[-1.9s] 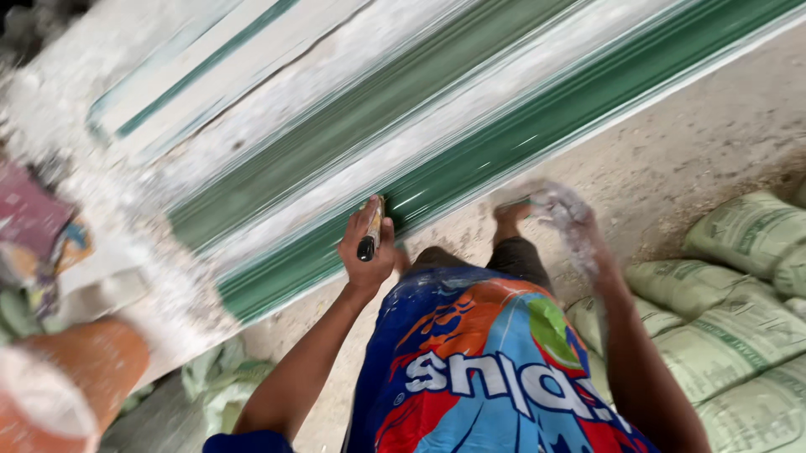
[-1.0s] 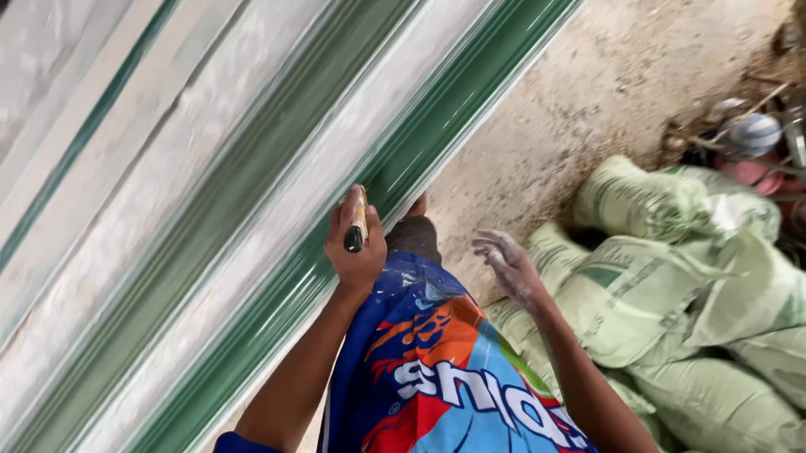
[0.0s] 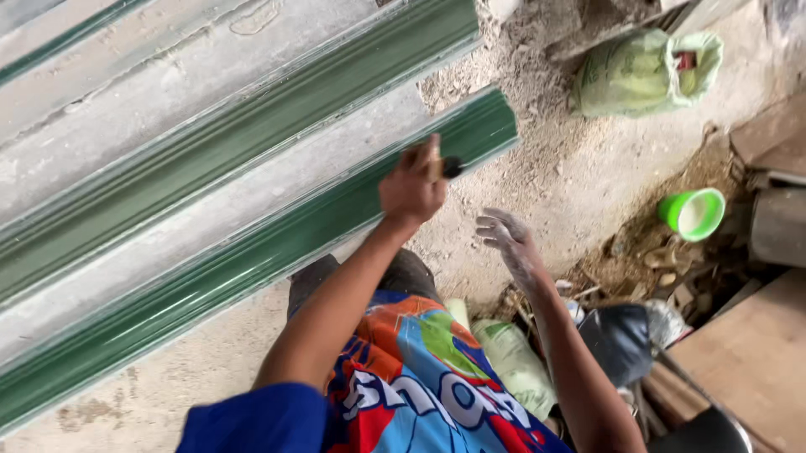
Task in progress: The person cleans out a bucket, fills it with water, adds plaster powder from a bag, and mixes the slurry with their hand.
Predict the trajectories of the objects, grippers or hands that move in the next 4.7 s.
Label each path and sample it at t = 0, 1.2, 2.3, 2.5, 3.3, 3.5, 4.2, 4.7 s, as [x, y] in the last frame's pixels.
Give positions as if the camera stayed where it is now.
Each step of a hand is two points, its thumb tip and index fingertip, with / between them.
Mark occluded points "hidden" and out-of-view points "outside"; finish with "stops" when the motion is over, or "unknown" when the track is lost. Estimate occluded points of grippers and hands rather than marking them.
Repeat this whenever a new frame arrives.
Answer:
wooden paintbrush with black-tipped handle: [437, 167] outside outside outside outside outside outside outside
left hand: [443, 177]/[439, 144] outside outside outside outside outside outside outside
right hand: [498, 234]/[486, 220] [203, 389]/[201, 370] outside outside outside outside outside outside

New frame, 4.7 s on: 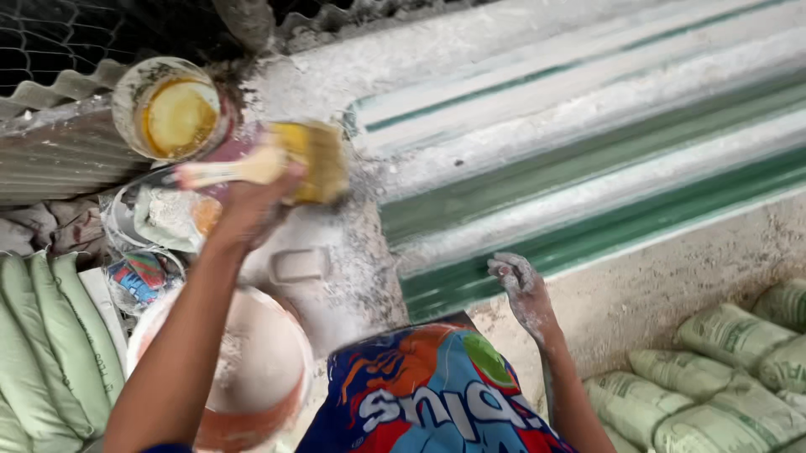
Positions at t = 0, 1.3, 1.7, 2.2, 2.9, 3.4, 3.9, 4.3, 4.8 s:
wooden paintbrush with black-tipped handle: [268, 166] [379, 245] [572, 192] [727, 126] outside outside outside outside outside
left hand: [302, 176]/[284, 167] [373, 255]/[372, 251] [563, 198]/[555, 192] [715, 137]/[711, 126] outside outside outside outside outside
right hand: [504, 273]/[496, 262] [594, 312]/[587, 296] [640, 336]/[629, 324] [793, 310]/[782, 299] outside outside outside outside outside

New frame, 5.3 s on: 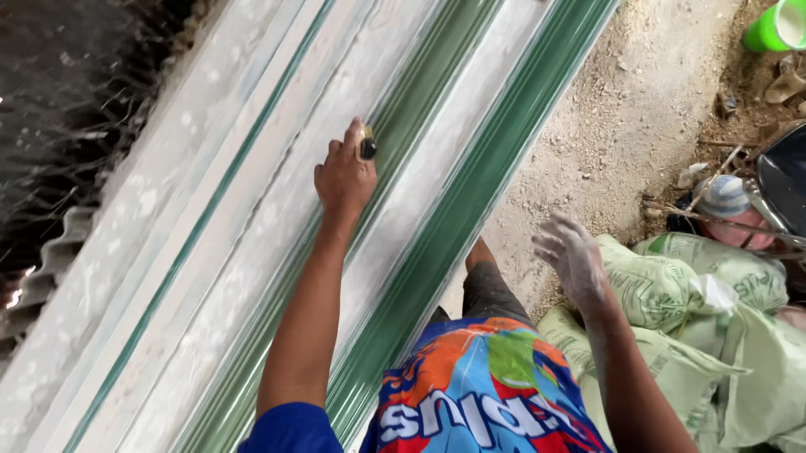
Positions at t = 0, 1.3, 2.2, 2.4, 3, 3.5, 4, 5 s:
wooden paintbrush with black-tipped handle: [365, 141] outside outside outside outside [214, 372] [335, 188] outside
left hand: [365, 160]/[357, 127] outside outside outside outside [227, 385]/[225, 384] [344, 199]/[337, 205] outside
right hand: [559, 232]/[555, 220] outside outside outside outside [449, 370]/[445, 363] [514, 224]/[504, 218] outside/[627, 7]

